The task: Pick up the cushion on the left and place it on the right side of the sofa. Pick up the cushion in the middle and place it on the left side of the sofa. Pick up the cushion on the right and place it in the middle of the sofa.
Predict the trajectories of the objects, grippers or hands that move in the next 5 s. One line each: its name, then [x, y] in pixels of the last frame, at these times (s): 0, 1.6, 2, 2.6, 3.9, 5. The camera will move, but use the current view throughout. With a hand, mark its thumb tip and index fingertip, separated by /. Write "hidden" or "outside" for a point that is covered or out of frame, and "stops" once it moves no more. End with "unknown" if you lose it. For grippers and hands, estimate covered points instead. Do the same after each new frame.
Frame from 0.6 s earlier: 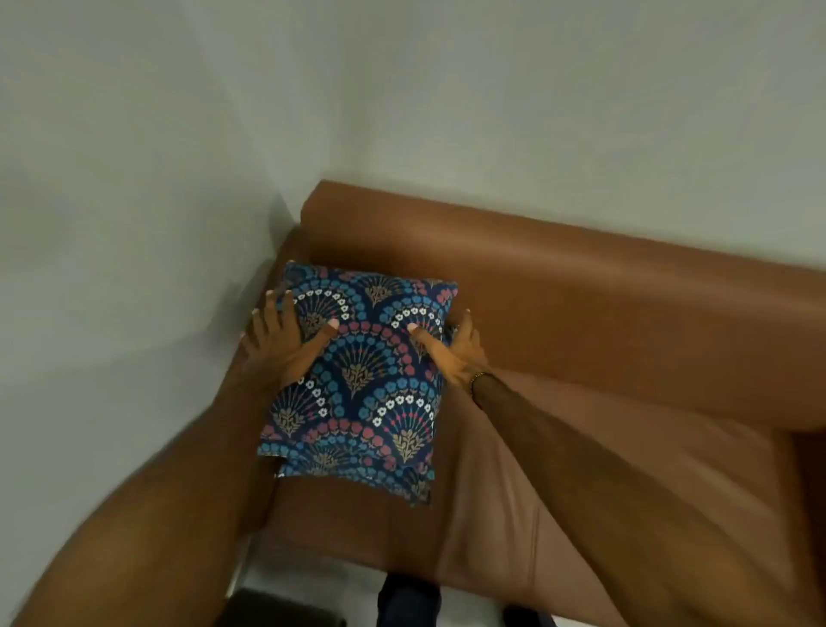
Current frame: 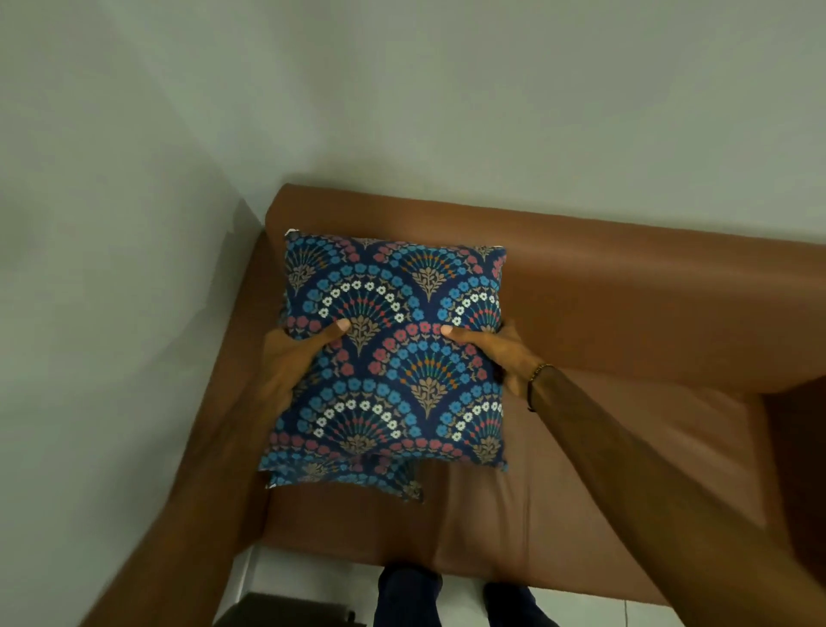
blue fan-patterned cushion: [390, 352] [753, 379] stops
blue fan-patterned cushion: [346, 473] [346, 473] [369, 401] [407, 383] [572, 357] [572, 357]
blue fan-patterned cushion: hidden [440, 411] [440, 411] [440, 411] [440, 411] [368, 319]

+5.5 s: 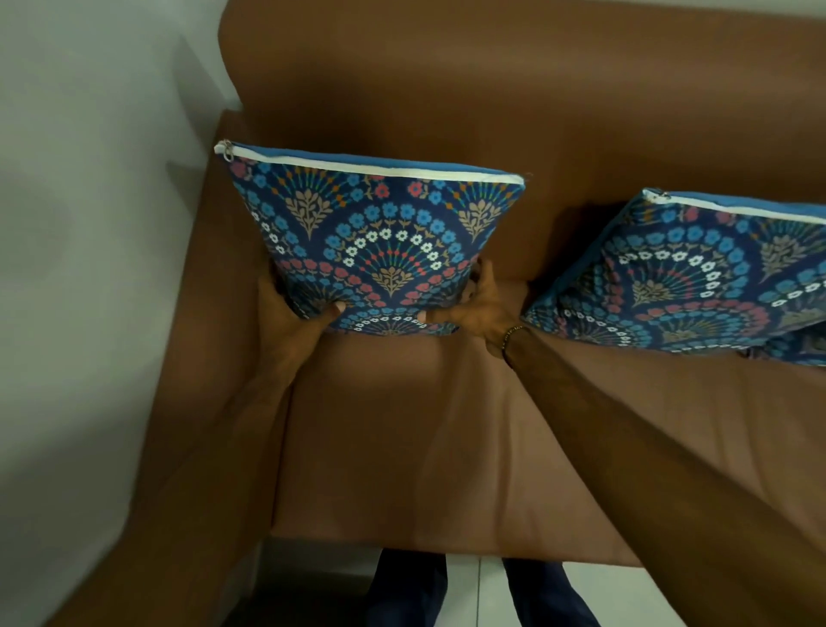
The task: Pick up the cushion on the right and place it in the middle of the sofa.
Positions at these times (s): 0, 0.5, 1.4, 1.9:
blue fan-patterned cushion: [690, 274] [690, 274] [693, 272] [766, 274]
blue fan-patterned cushion: [377, 243] [330, 254] stops
left hand: [346, 316]/[290, 282] [554, 372]/[517, 323] [629, 321]/[573, 276] outside
right hand: [425, 319]/[465, 263] [667, 388]/[676, 375] [751, 335]/[791, 296] outside

